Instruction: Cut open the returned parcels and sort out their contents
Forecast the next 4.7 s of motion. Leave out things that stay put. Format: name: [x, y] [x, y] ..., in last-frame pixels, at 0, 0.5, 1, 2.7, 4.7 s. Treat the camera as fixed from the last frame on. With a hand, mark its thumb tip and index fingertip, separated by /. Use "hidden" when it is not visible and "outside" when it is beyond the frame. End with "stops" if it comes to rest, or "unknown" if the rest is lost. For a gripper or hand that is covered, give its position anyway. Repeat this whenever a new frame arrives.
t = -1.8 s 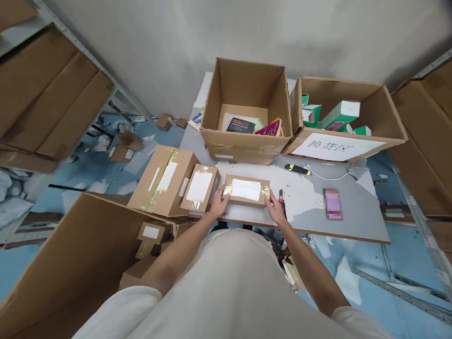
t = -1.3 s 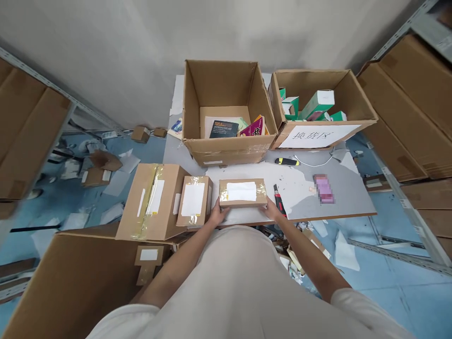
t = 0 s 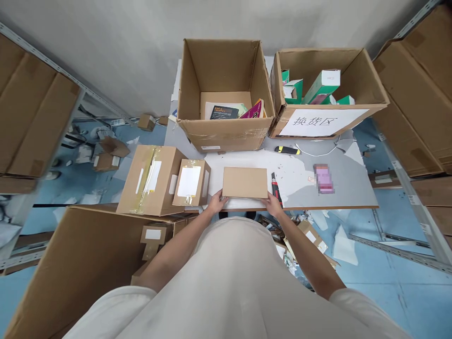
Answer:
left hand: [229, 198]/[228, 190] [228, 187]/[227, 184] [234, 195]/[225, 182] [231, 198]/[228, 187] [241, 198]/[246, 190]
right hand: [262, 200]/[261, 189] [266, 185]/[265, 177] [268, 193]/[266, 180] unknown

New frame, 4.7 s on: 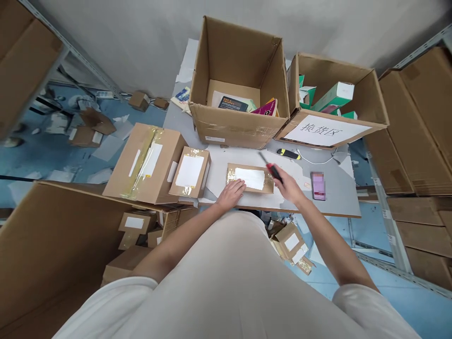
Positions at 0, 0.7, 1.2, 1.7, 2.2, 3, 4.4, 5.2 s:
small oblong taped cardboard parcel: [250, 179] [248, 178] [249, 179] [249, 179] [252, 179] [251, 179] [250, 179] [251, 168]
red and black utility knife: hidden [249, 175] [252, 179] [251, 178] [269, 181] [306, 189] [288, 199] [289, 188]
left hand: [242, 194]/[248, 187] [242, 195]/[247, 187] [241, 195]/[246, 187] [239, 192]/[247, 187] [239, 191]/[247, 187] [239, 191]/[247, 188] [249, 193]/[246, 167] [253, 184]/[237, 162]

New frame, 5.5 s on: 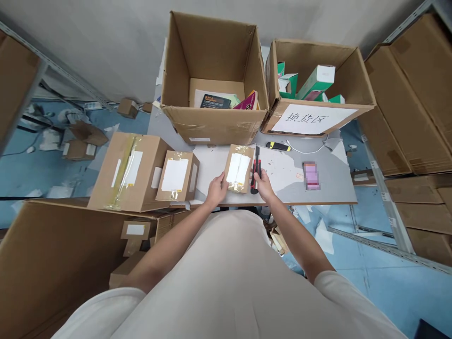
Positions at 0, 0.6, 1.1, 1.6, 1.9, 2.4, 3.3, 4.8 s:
red and black utility knife: [256, 170] [259, 194] [269, 173] [271, 176] [269, 179] [275, 180] [281, 188] [265, 189]
left hand: [228, 183]/[225, 172] [231, 155]/[231, 145] [221, 165]/[217, 162] [228, 181]/[228, 159] [235, 185]/[230, 158] [236, 182]/[230, 157] [236, 185]/[229, 158] [219, 191]/[218, 185]
right hand: [254, 173]/[254, 171] [258, 192]/[259, 192] [266, 174]/[268, 174] [269, 175]/[269, 169] [268, 181]/[269, 171] [274, 181]/[269, 170] [278, 191]/[276, 180] [261, 192]/[262, 190]

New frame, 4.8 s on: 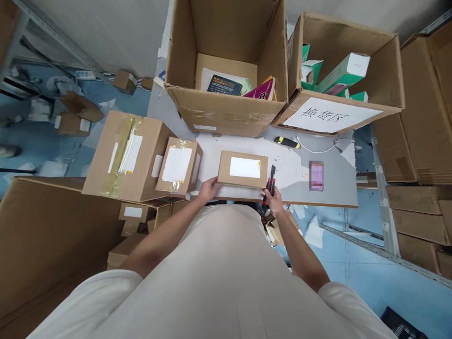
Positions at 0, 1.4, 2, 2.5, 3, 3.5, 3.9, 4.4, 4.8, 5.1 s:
small oblong taped cardboard parcel: [243, 169] [245, 159] [245, 160] [247, 162] [246, 162] [247, 153] [244, 160] [245, 161] [246, 162] [243, 166]
red and black utility knife: [270, 186] [241, 160] [285, 170] [282, 180] [279, 182] [289, 182] [266, 171] [264, 192] [278, 172] [278, 166]
left hand: [222, 185]/[221, 177] [233, 172]/[237, 167] [233, 172]/[236, 167] [243, 176]/[243, 153] [245, 177]/[245, 148] [250, 170]/[238, 144] [231, 175]/[232, 164] [240, 151]/[236, 132] [228, 165]/[220, 162] [230, 175]/[227, 152]
right hand: [266, 189]/[267, 187] [247, 161]/[246, 160] [296, 174]/[290, 173] [282, 178]/[282, 170] [277, 178]/[276, 169] [283, 185]/[281, 179] [260, 172]/[260, 169] [261, 190]/[260, 187] [275, 172]/[274, 169] [273, 168]/[275, 166]

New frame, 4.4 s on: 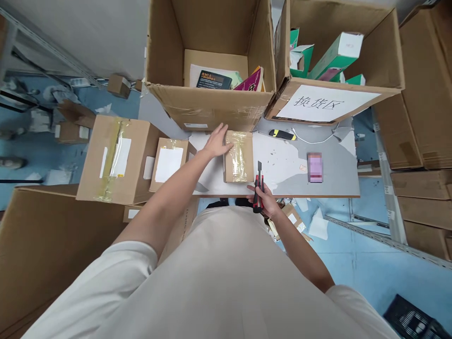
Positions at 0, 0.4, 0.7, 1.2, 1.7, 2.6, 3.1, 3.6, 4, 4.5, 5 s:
red and black utility knife: [258, 187] [270, 165] [266, 159] [266, 168] [269, 160] [270, 168] [272, 175] [273, 183] [282, 185] [271, 166] [259, 181]
left hand: [232, 147]/[227, 128] [221, 162]/[213, 160] [223, 173]/[219, 149] [235, 176]/[231, 145] [235, 174]/[231, 145] [235, 175]/[232, 147] [235, 177]/[234, 148] [235, 176]/[234, 148] [235, 176]/[233, 147] [226, 178]/[228, 165] [227, 183]/[229, 169]
right hand: [255, 186]/[255, 182] [268, 166]/[268, 163] [266, 162]/[269, 160] [267, 170]/[268, 162] [271, 167]/[268, 159] [269, 173]/[266, 168] [269, 175]/[266, 170] [267, 181]/[264, 174] [280, 186]/[280, 177] [272, 171]/[270, 166] [251, 161]/[256, 144]

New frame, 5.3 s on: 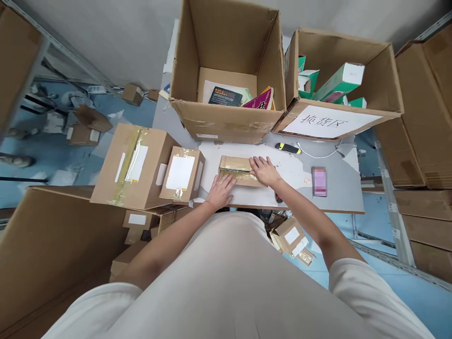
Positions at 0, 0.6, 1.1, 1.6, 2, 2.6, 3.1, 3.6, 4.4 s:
left hand: [233, 196]/[237, 179] [232, 194]/[237, 179] [228, 180]/[231, 156] [223, 180]/[228, 154] [219, 179]/[224, 156] [232, 182]/[234, 180] [221, 184]/[223, 181] [233, 188]/[230, 186] [230, 190]/[223, 164]
right hand: [251, 171]/[250, 160] [258, 146]/[260, 148] [250, 185]/[252, 170] [257, 182]/[255, 177] [248, 199]/[251, 196] [253, 178]/[252, 174] [257, 184]/[249, 183] [241, 185]/[248, 185] [244, 182]/[249, 183]

